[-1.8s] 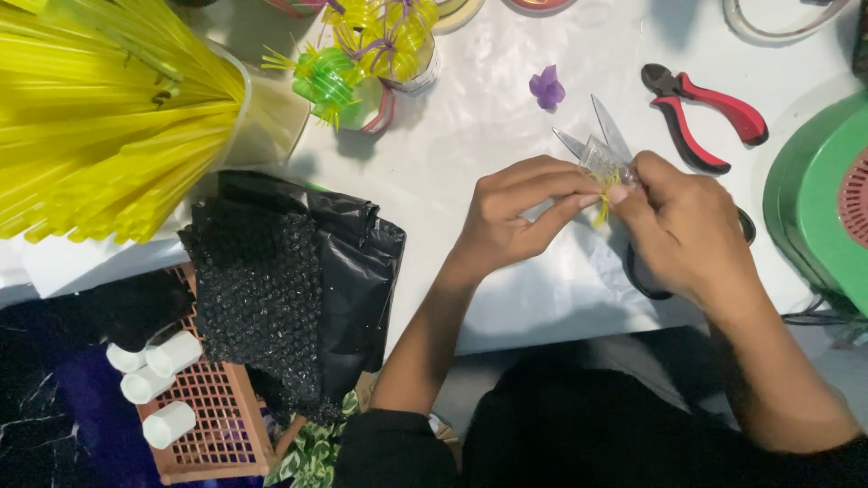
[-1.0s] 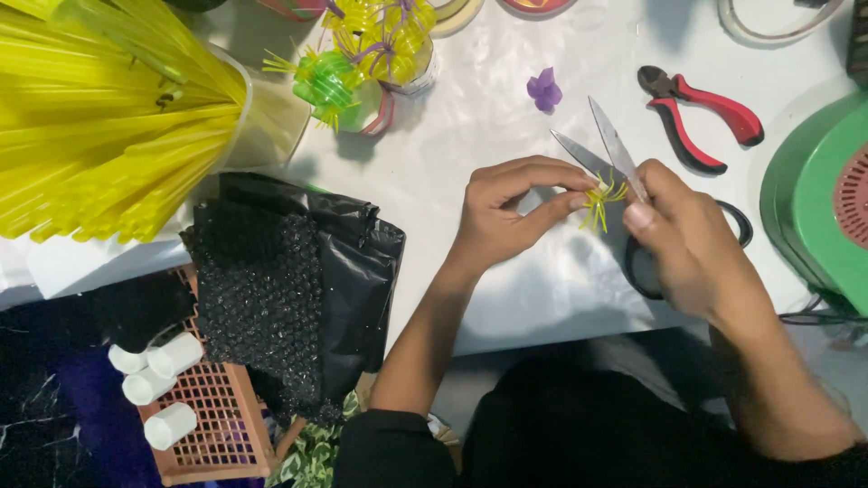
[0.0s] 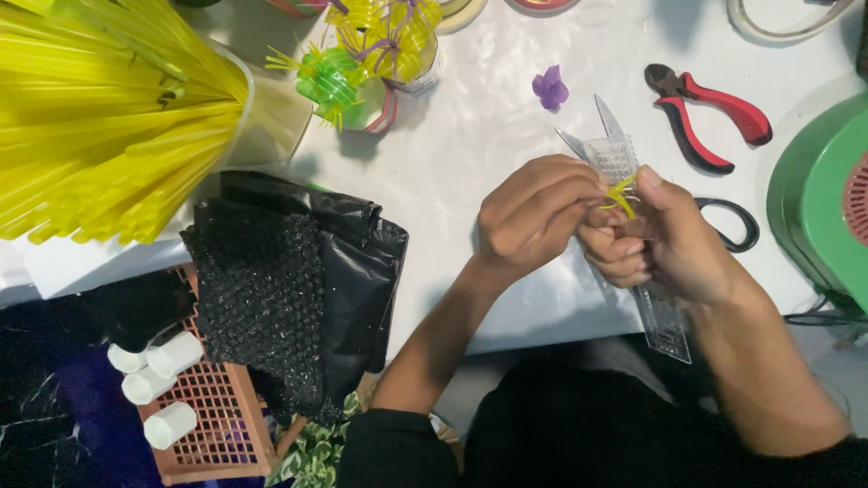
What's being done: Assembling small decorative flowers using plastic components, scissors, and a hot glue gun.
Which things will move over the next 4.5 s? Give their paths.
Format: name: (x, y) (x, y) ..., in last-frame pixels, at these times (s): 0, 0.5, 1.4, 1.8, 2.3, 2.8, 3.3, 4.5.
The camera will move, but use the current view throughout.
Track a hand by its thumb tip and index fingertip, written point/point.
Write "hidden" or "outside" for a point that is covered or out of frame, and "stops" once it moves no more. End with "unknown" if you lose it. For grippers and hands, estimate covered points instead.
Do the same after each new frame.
yellow fringed straw piece: (618, 197) (594, 175) (602, 195) (613, 181) (609, 187) (611, 206) stops
clear plastic ruler: (642, 251) (652, 208) (621, 176) (620, 169) (619, 169) (686, 225) (647, 174) hidden
left hand: (588, 191)/(597, 184) (582, 182)/(574, 170) (588, 205)/(586, 189) (591, 194)/(593, 182) (595, 205)/(602, 184) (593, 209)/(600, 198) (591, 205)/(593, 184) (595, 200)/(599, 192)
right hand: (638, 168)/(629, 242) (642, 190)/(622, 208) (627, 202)/(652, 223) (622, 189)/(645, 204) (622, 191)/(646, 197) (699, 166)/(656, 227) (636, 198)/(649, 198) (623, 192)/(617, 224)

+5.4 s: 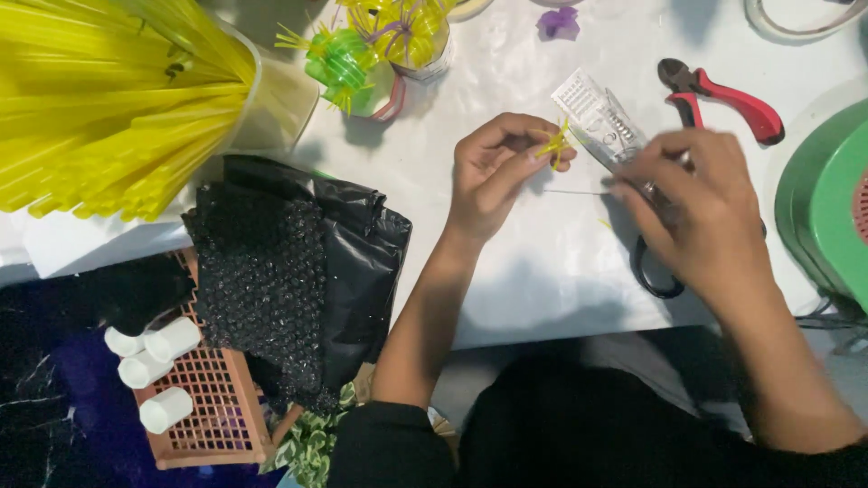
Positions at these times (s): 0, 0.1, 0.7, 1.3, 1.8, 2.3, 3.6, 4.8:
yellow fringed straw piece: (556, 144) (560, 150) (544, 137) (562, 139) (576, 163) (573, 186) (585, 162) (575, 145)
left hand: (543, 153)/(550, 139) (548, 157)/(555, 141) (531, 147)/(536, 137) (548, 149)/(554, 141) (560, 174)/(568, 160) (556, 198)/(566, 181) (567, 170)/(567, 154) (571, 145)/(577, 140)
right hand: (616, 186)/(623, 170) (603, 233)/(613, 222) (610, 224)/(609, 228) (467, 415)/(473, 416) (435, 423)/(442, 434) (508, 397)/(492, 392) (601, 160)/(609, 145) (589, 124)/(602, 114)

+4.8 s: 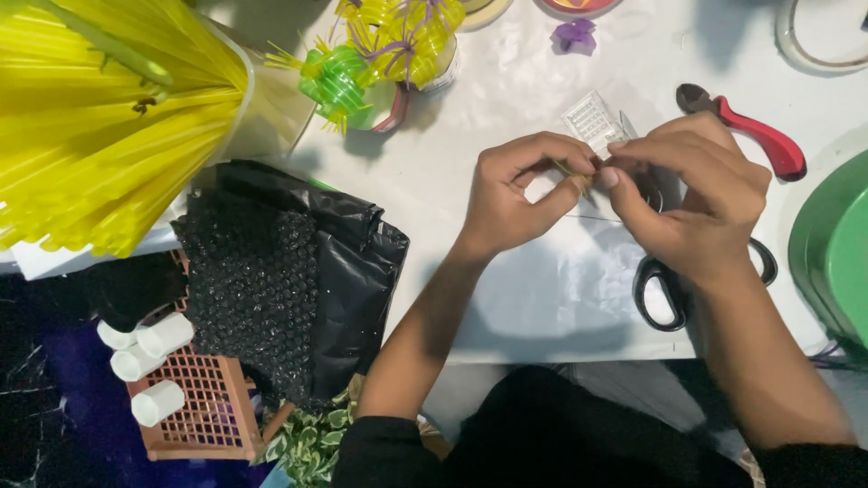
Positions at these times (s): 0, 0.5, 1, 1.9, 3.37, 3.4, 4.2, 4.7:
yellow fringed straw piece: (586, 178) (589, 177) (602, 177) (597, 189) (603, 206) stops
clear plastic ruler: (608, 138) (608, 138) (608, 138) (608, 138) (595, 175) (595, 175) (678, 223) (671, 222)
left hand: (582, 177)/(589, 173) (582, 176)/(589, 172) (590, 187)/(599, 181) (589, 179)/(590, 177) (595, 198)/(607, 189) stops
right hand: (602, 158)/(617, 149) (599, 150)/(613, 149) (606, 158)/(622, 131) (644, 137)/(649, 142) (625, 183)/(616, 151) (626, 185)/(615, 156) (629, 186)/(652, 153) (613, 181)/(646, 156)

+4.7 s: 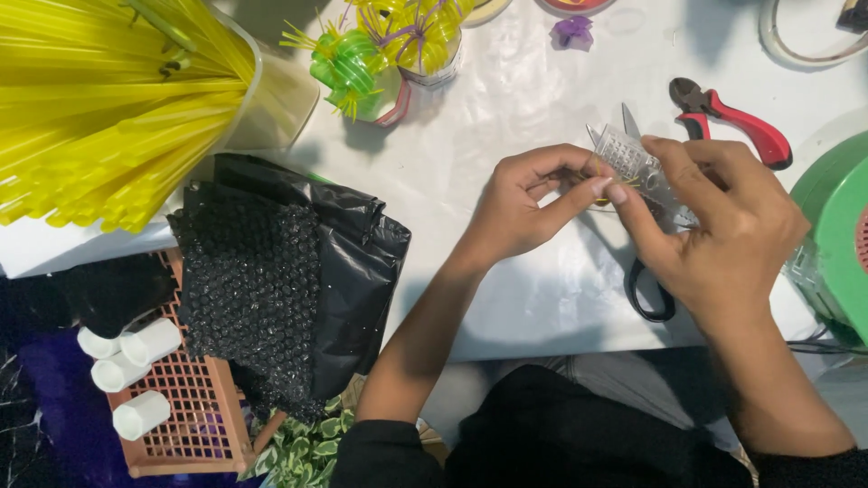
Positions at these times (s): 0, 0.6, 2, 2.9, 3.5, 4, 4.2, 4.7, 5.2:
yellow fringed straw piece: (610, 191) (604, 179) (615, 210) (611, 164) (625, 176) (618, 177) (615, 177) (620, 171) (607, 176)
clear plastic ruler: (678, 203) (660, 183) (636, 180) (663, 163) stops
left hand: (600, 184)/(607, 178) (609, 193)/(619, 180) (610, 204)/(619, 189) (597, 172)/(604, 140) (579, 171)/(557, 138) (607, 182)/(614, 168) (605, 181)/(613, 170) (607, 187)/(597, 168) (602, 184)/(591, 166)
right hand: (615, 170)/(646, 146) (628, 177)/(639, 171) (635, 195)/(627, 167) (648, 175)/(662, 147) (640, 168)/(649, 168) (637, 168)/(641, 165) (633, 171)/(629, 174) (613, 215)/(680, 119) (612, 184)/(612, 168)

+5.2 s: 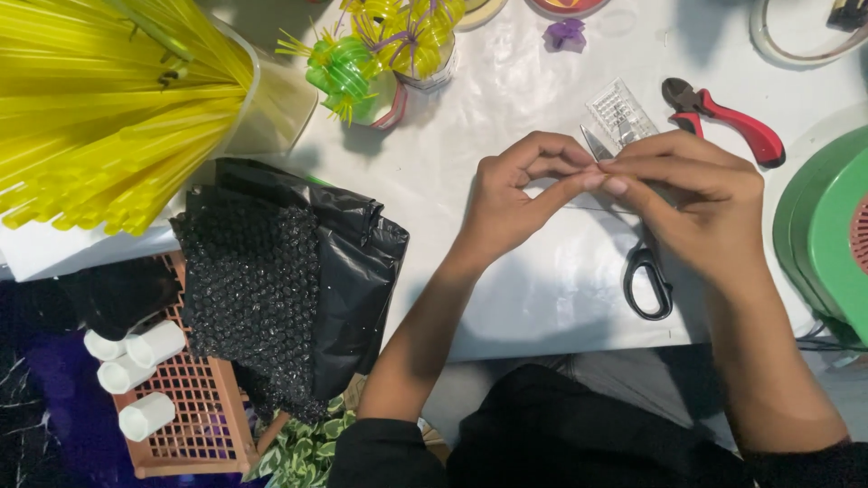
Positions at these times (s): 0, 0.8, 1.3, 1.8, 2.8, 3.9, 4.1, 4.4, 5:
yellow fringed straw piece: (601, 174) (606, 159) (603, 162) (603, 164) (614, 179) (597, 165) (597, 165) (588, 153) (607, 140)
left hand: (596, 182)/(585, 164) (585, 165)/(565, 150) (584, 164)/(563, 149) (585, 167)/(563, 142) (588, 178)/(573, 148) (573, 163)/(557, 117) (573, 164)/(559, 120) (563, 153)/(542, 115) (585, 159)/(564, 126)
right hand: (607, 182)/(606, 166) (587, 186)/(632, 126) (618, 167)/(670, 112) (612, 203)/(644, 133) (596, 218)/(630, 160) (643, 193)/(638, 169) (616, 198)/(609, 174) (577, 156)/(600, 132) (601, 145)/(608, 140)

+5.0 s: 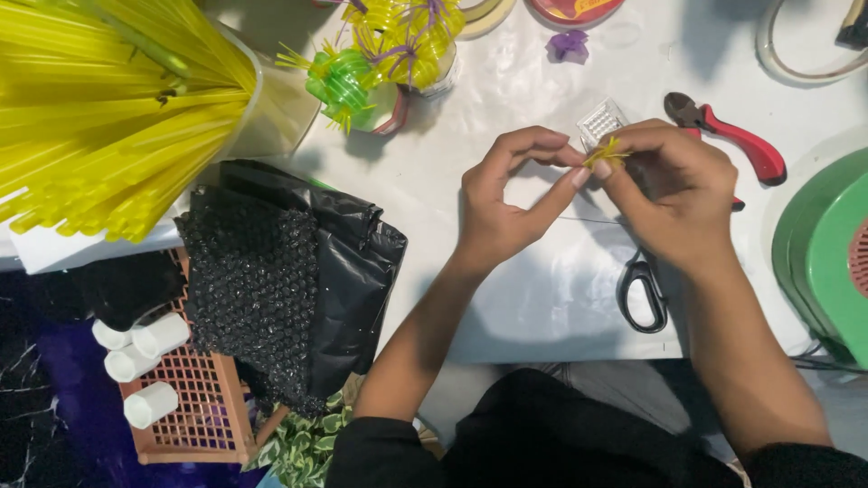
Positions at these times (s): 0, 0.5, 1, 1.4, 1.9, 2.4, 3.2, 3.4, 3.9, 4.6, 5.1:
yellow fringed straw piece: (605, 155) (635, 145) (598, 150) (573, 159) (581, 186) (581, 186) (589, 211) (590, 211) (596, 221) (598, 220) (609, 221)
thin metal wire: (590, 221) (590, 221) (590, 221) (590, 221) (592, 231) (575, 251) hidden hidden hidden hidden hidden
left hand: (581, 174)/(561, 141) (535, 151)/(541, 156) (522, 130)/(521, 113) (540, 163)/(548, 147) (556, 213)/(546, 224) (549, 234)/(539, 235) (589, 225)/(591, 219) (592, 225)/(595, 216) (592, 228)/(590, 226) (591, 225)/(601, 228) (590, 228)/(602, 216)
right hand: (599, 160)/(606, 155) (639, 144)/(636, 123) (600, 155)/(625, 123) (591, 162)/(595, 170) (672, 124)/(680, 128) (609, 190)/(617, 174) (614, 211)/(616, 204) (608, 214)/(616, 207) (608, 215)/(611, 229) (623, 213)/(624, 206) (604, 225)/(622, 212)

